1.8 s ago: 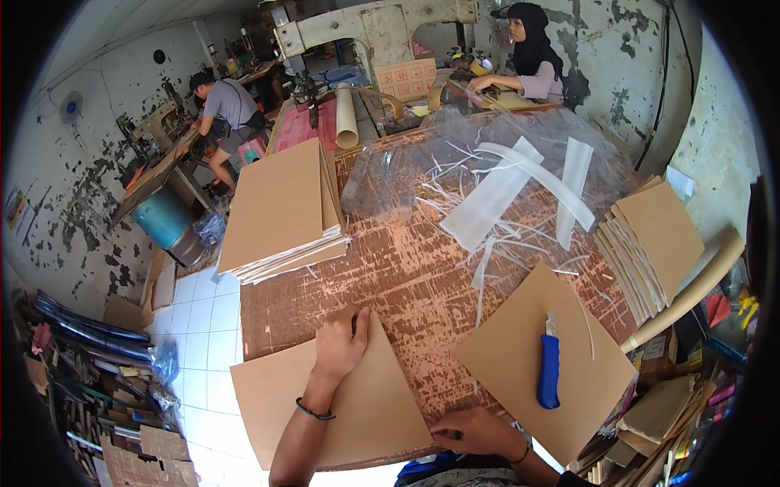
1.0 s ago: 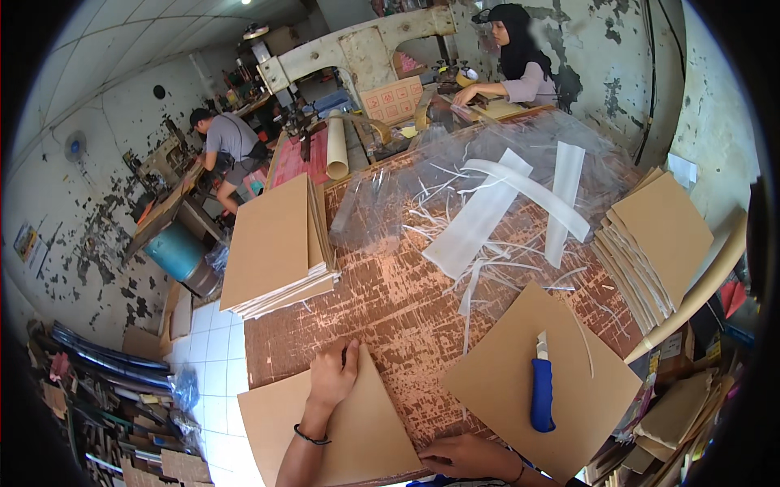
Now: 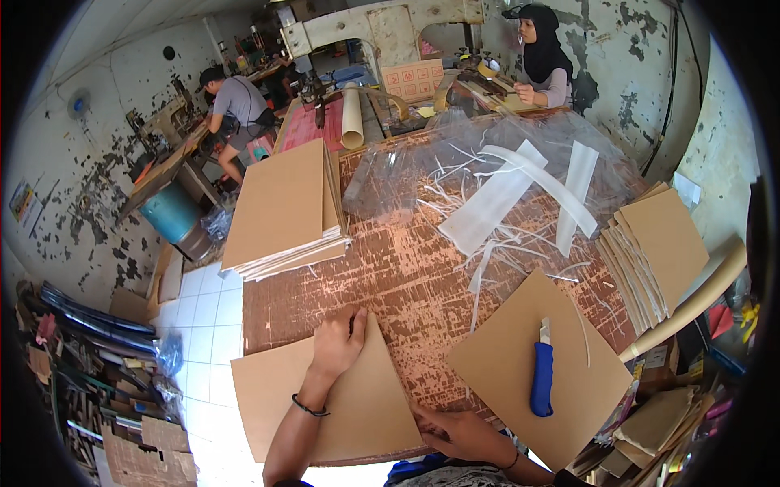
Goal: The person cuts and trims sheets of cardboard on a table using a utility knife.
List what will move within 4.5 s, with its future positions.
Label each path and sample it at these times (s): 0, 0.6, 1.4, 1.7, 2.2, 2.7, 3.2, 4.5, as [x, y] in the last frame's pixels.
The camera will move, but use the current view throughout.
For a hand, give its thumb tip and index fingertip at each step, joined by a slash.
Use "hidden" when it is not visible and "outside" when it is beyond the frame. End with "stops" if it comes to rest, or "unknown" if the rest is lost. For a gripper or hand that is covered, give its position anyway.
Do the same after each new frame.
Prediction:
brown cardboard sheet: [329, 394] [330, 397] [332, 399] [333, 394] [335, 396] [336, 395] [331, 396] [326, 378]
left hand: [363, 312]/[360, 316] [365, 312]/[361, 317] [362, 309]/[356, 319] [361, 302]/[355, 309] [359, 302]/[358, 307] [362, 303]/[359, 309] [363, 304]/[358, 311] [312, 243]/[297, 269]
right hand: [423, 438]/[412, 408] [425, 426]/[421, 421] [426, 436]/[423, 425] [436, 426]/[438, 424] [420, 406]/[416, 392] [424, 397]/[423, 387] [420, 401]/[420, 392] [415, 432]/[411, 402]

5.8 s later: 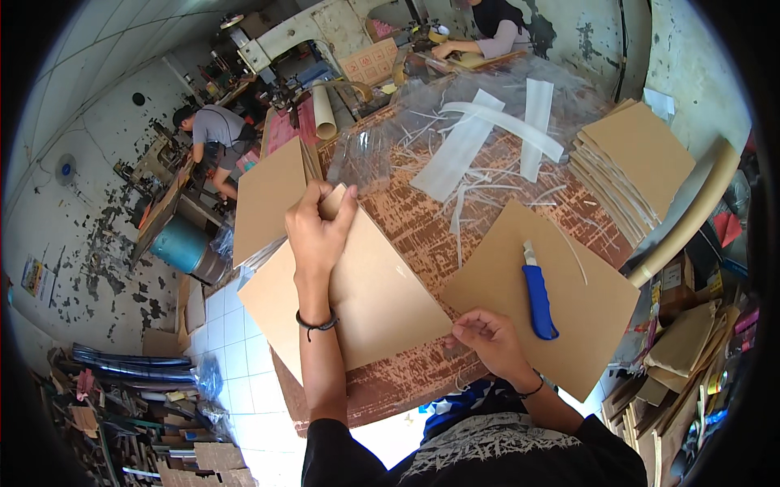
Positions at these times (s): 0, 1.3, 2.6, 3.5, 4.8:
brown cardboard sheet: [344, 290] [331, 307] [325, 289] [319, 287] [358, 334]
left hand: [350, 192]/[330, 201] [328, 220]/[299, 229] [359, 208]/[320, 212] [296, 205]/[266, 215] [288, 411]/[283, 400]
right hand: [456, 331]/[451, 326] [452, 347]/[441, 340] [467, 328]/[457, 319] [465, 318]/[458, 308] [431, 303]/[427, 273]

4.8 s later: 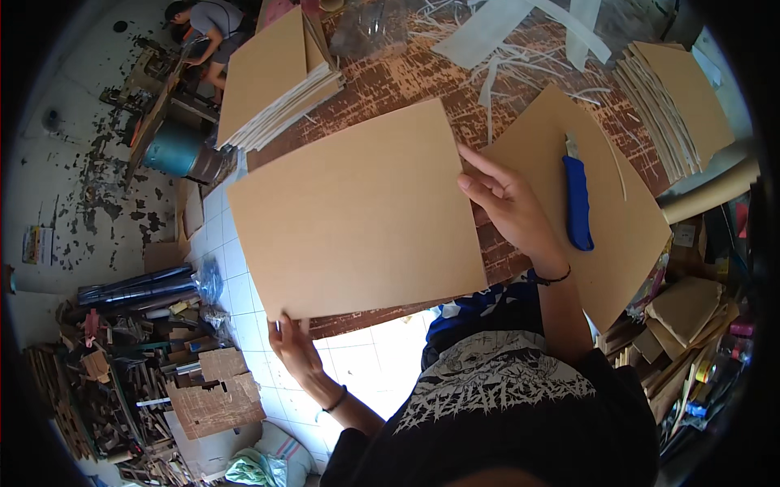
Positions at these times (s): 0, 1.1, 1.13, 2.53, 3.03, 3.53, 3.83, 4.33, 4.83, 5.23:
brown cardboard sheet: [363, 215] [365, 230] [368, 229] [366, 235] [358, 235] [364, 241] [355, 241] [355, 237] [357, 237] [365, 235]
blue utility knife: [576, 197] [577, 196] [576, 196] [576, 200] [588, 171] stops
left hand: [281, 313]/[276, 299] [451, 279]/[450, 269] [448, 278]/[448, 269] [479, 268]/[461, 230] [469, 268]/[455, 237] [472, 264]/[457, 237] [466, 265]/[448, 241] [464, 267]/[450, 244] [464, 264]/[451, 243] [470, 263]/[458, 237]
right hand: [459, 181]/[453, 146] [603, 223]/[594, 199] [601, 224]/[590, 199] [585, 215]/[572, 190] [610, 124]/[593, 98] outside outside outside stops

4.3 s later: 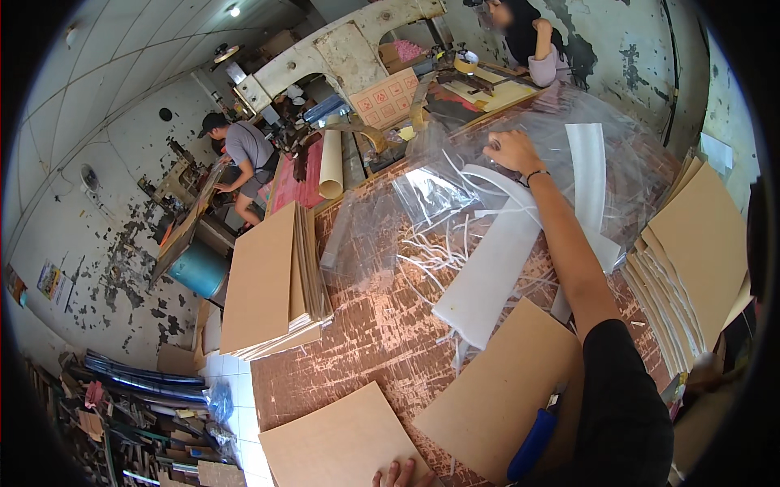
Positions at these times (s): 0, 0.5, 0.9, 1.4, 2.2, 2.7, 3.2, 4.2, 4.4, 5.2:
brown cardboard sheet: [341, 450] [343, 451] [347, 455] [348, 454] [348, 454] [348, 454] [348, 454] [352, 446] [356, 441] [359, 448]
blue utility knife: [535, 440] [535, 440] [535, 440] [535, 440] [542, 438] [541, 434] [522, 424] [423, 393] [422, 404] [447, 394]
brown cardboard sheet: [512, 394] [512, 394] [512, 394] [512, 394] [506, 399] [528, 414] [541, 411] [548, 406] stops
left hand: [434, 485]/[424, 467] [434, 483]/[425, 467] [438, 486]/[427, 470] outside/[514, 486] [522, 486]/[534, 461] [540, 466]/[545, 436] [527, 457]/[516, 438] [407, 435]/[378, 390] [404, 423]/[383, 385] [416, 429]/[391, 385]
right hand: [485, 152]/[493, 149] [481, 152]/[489, 147] [482, 153]/[490, 149] [479, 148]/[488, 145] [479, 150]/[488, 147] [493, 142]/[498, 132] [565, 389]/[531, 389] [402, 396]/[404, 373] [403, 401]/[402, 379] [422, 393]/[420, 375]

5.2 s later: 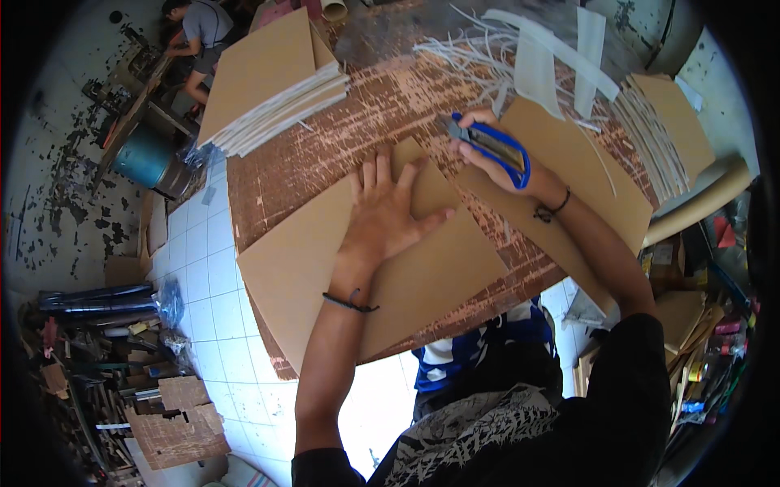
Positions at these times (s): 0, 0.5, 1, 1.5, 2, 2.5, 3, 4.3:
blue utility knife: [490, 147] [484, 159] [484, 160] [483, 162] [476, 158] [474, 164] [482, 162] [483, 162]
left hand: [445, 212]/[415, 157] [439, 212]/[417, 158] [439, 214]/[415, 159] [441, 210]/[418, 160] [427, 258]/[428, 219] [411, 304]/[417, 297] [407, 281]/[411, 275] [397, 278]/[398, 271]
right hand: [461, 149]/[459, 129] [457, 156]/[455, 136] [455, 160]/[454, 133] [457, 160]/[455, 136] [453, 158]/[453, 133] [450, 164]/[449, 137] [454, 163]/[454, 135] [457, 163]/[456, 136]

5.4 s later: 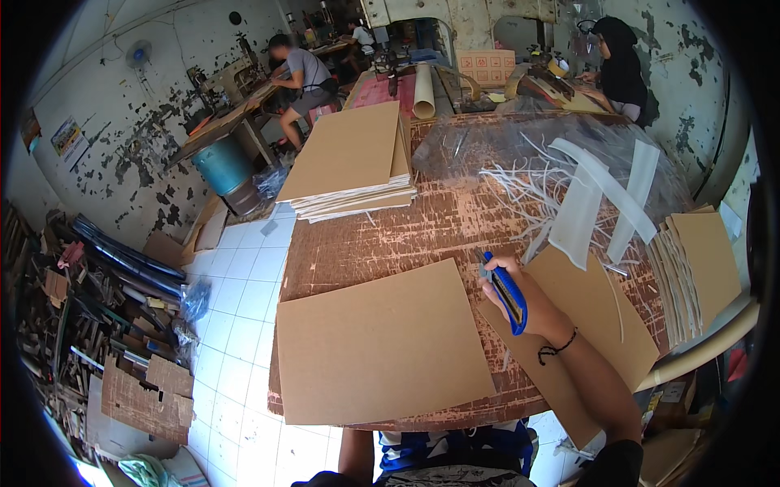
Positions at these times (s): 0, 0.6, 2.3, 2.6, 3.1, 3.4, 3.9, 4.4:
brown cardboard sheet: [383, 346] [383, 346] [379, 344] [362, 325] [365, 329] stops
blue utility knife: [506, 295] [505, 294] [494, 292] [496, 296] [503, 291] [509, 299] [512, 285] [509, 272]
left hand: [370, 374]/[373, 367] [357, 376]/[359, 369] [421, 418]/[422, 367] [393, 395]/[386, 376] [453, 254]/[434, 256] [458, 246]/[449, 247] [453, 246]/[443, 247] [453, 276]/[435, 260]

